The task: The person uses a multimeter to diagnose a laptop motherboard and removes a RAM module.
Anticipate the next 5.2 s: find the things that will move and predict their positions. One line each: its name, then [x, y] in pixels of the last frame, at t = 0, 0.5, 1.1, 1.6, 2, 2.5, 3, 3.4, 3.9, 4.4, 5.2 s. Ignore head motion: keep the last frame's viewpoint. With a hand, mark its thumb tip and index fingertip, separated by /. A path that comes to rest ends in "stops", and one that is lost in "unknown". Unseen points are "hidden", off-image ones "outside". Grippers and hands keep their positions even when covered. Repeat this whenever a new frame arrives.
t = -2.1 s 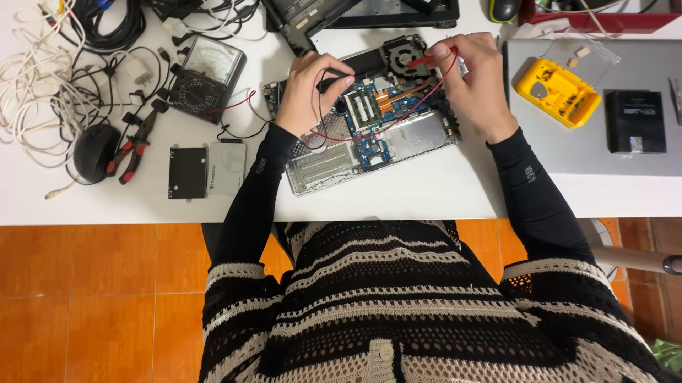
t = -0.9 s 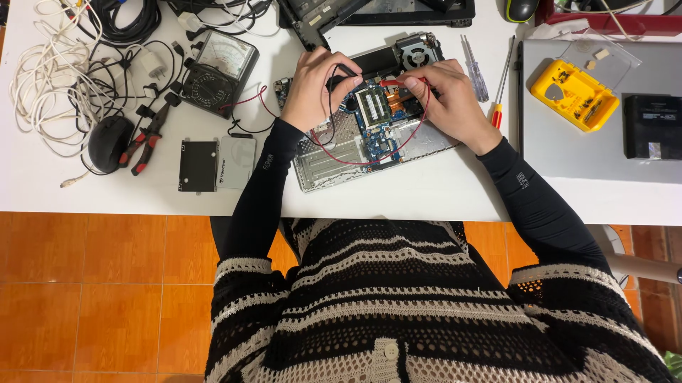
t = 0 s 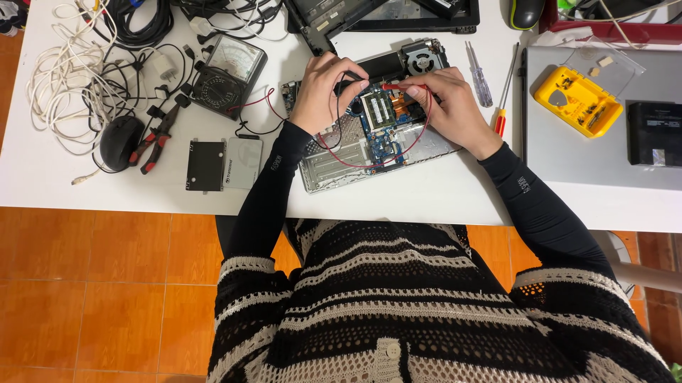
red multimeter probe: [402, 86] [461, 63] [463, 72] [456, 75] [452, 76] [455, 75] [451, 77] [444, 82] [443, 81] [448, 79] [440, 87]
black multimeter probe: [350, 83] [352, 82] [398, 68] [395, 72] [395, 73] [396, 76] [392, 75] [393, 76] [393, 75] [394, 75] [395, 84]
left hand: [367, 85]/[362, 77] [368, 83]/[364, 75] [416, 70]/[411, 61] [413, 76]/[409, 68] [413, 79]/[408, 71] [415, 83]/[409, 74] [411, 83]/[405, 75] [411, 83]/[406, 74] [412, 85]/[406, 77] [412, 86]/[407, 77] [414, 97]/[408, 84]
right hand: [406, 93]/[403, 85] [473, 59]/[473, 62] [469, 77]/[468, 72] [463, 77]/[461, 72] [460, 78]/[455, 69] [464, 72]/[462, 72] [459, 74]/[459, 74] [450, 82]/[448, 78] [450, 79]/[448, 77] [450, 76]/[450, 72] [442, 84]/[442, 80]

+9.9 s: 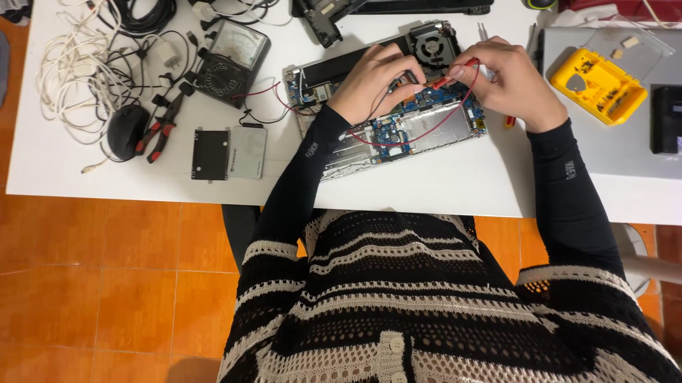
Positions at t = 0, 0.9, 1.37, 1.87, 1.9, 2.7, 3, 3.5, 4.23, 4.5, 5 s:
red multimeter probe: [449, 77] [444, 82] [444, 84] [442, 84] [442, 85] [443, 87] [444, 86] [457, 76] [416, 120] stops
black multimeter probe: [403, 80] [398, 76] [399, 77] [399, 78] [399, 78] [400, 79] [400, 79] [362, 88] [360, 115] [364, 117] [367, 117]
left hand: [422, 93]/[418, 80] [415, 88]/[413, 77] [417, 89]/[413, 78] [418, 90]/[414, 79] [418, 90]/[414, 79] [419, 89]/[415, 79] [418, 89]/[414, 80] [385, 96]/[379, 85] [374, 128]/[371, 115] [378, 129]/[375, 118] [381, 131]/[378, 119]
right hand: [453, 75]/[455, 72] [444, 85]/[448, 82] [443, 86]/[448, 83] [441, 88]/[445, 84] [441, 89]/[444, 84] [442, 89]/[445, 85] [441, 89]/[446, 87] [477, 74]/[474, 77] [416, 119]/[426, 119] stops

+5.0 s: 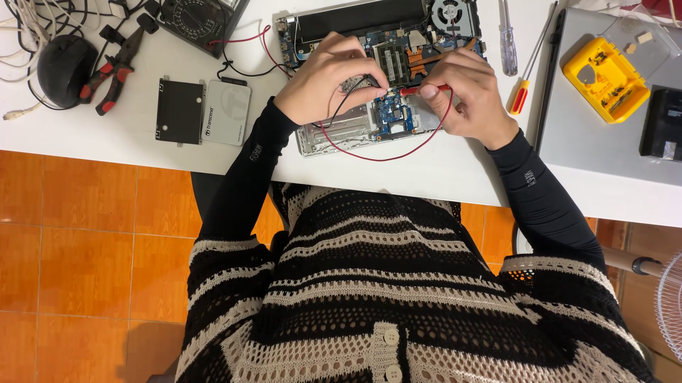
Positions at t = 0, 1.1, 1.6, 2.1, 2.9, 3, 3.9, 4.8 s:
red multimeter probe: [419, 90] [419, 92] [438, 92] [424, 105] stops
black multimeter probe: [368, 81] [386, 76] [382, 90] [384, 102] stops
left hand: [382, 99]/[381, 85] [393, 91]/[411, 44] [395, 111]/[409, 86] [391, 123]/[404, 103] [392, 122]/[404, 105] [393, 122]/[402, 104] [391, 125]/[401, 109] [391, 124]/[399, 111]
right hand: [418, 92]/[430, 92] [417, 94]/[429, 92] [441, 80]/[441, 90] [423, 93]/[431, 98] [424, 91]/[430, 96] [424, 92]/[430, 97] [423, 93]/[429, 96] [420, 99]/[426, 98]

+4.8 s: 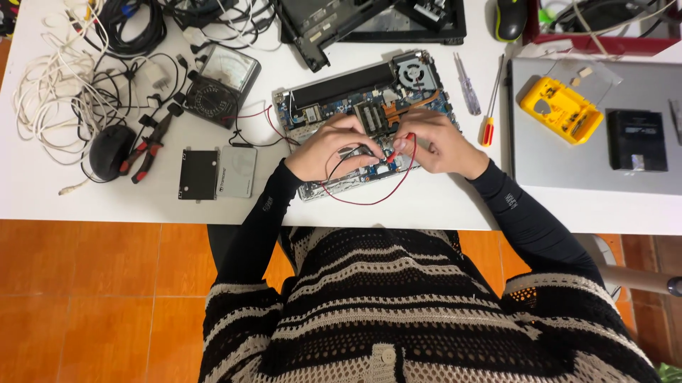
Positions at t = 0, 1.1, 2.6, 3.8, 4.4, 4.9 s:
red multimeter probe: [399, 151] [396, 147] [397, 146] [387, 101] [357, 125] [357, 126]
black multimeter probe: [365, 153] [363, 150] [363, 147] [293, 107] [307, 117] [309, 116]
left hand: [374, 168]/[379, 156] [374, 167]/[377, 155] [374, 164]/[378, 154] [308, 114]/[303, 106] [324, 125]/[316, 117] [325, 121]/[317, 113]
right hand: [395, 145]/[401, 144] [393, 144]/[398, 143] [394, 142]/[398, 141] [397, 115]/[394, 106] [370, 145]/[361, 131] [371, 144]/[360, 132]

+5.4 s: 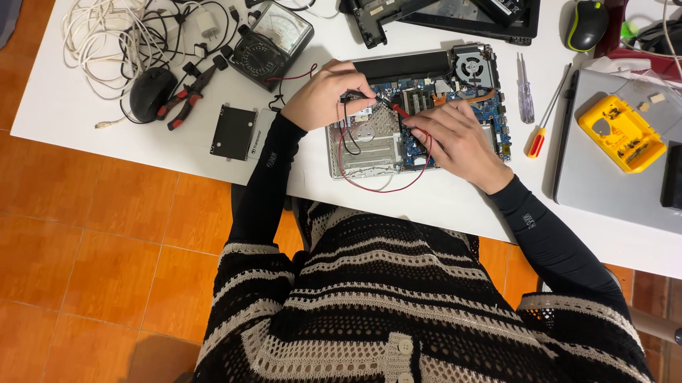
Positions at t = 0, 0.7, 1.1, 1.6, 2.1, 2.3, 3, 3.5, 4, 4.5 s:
red multimeter probe: [404, 114] [400, 114] [421, 94] [459, 59] [431, 103] [419, 72] [231, 18] [234, 26] [236, 35] [236, 35]
black multimeter probe: [356, 96] [353, 95] [353, 91] [450, 100] [410, 132] [403, 122] hidden hidden hidden hidden
clear-handled screwdriver: [524, 90] [524, 90] [524, 90] [524, 90] [524, 90] [524, 90] [524, 90] [524, 90] [563, 60] [574, 50]
left hand: [373, 106]/[368, 97] [371, 105]/[366, 97] [374, 103]/[370, 91] [414, 140]/[459, 124] [433, 133]/[436, 121] [428, 126]/[431, 113] [242, 41]/[239, 36] [276, 28]/outside [420, 162]/[411, 85] [419, 162]/[408, 91]
right hand: [418, 135]/[409, 121] [415, 135]/[406, 122] [432, 127]/[423, 112] [457, 116]/[470, 79] [442, 135]/[456, 92] [439, 138]/[456, 91] [623, 78]/[614, 75] [547, 104]/[557, 98] [563, 77]/[566, 73] [564, 59]/[575, 58]

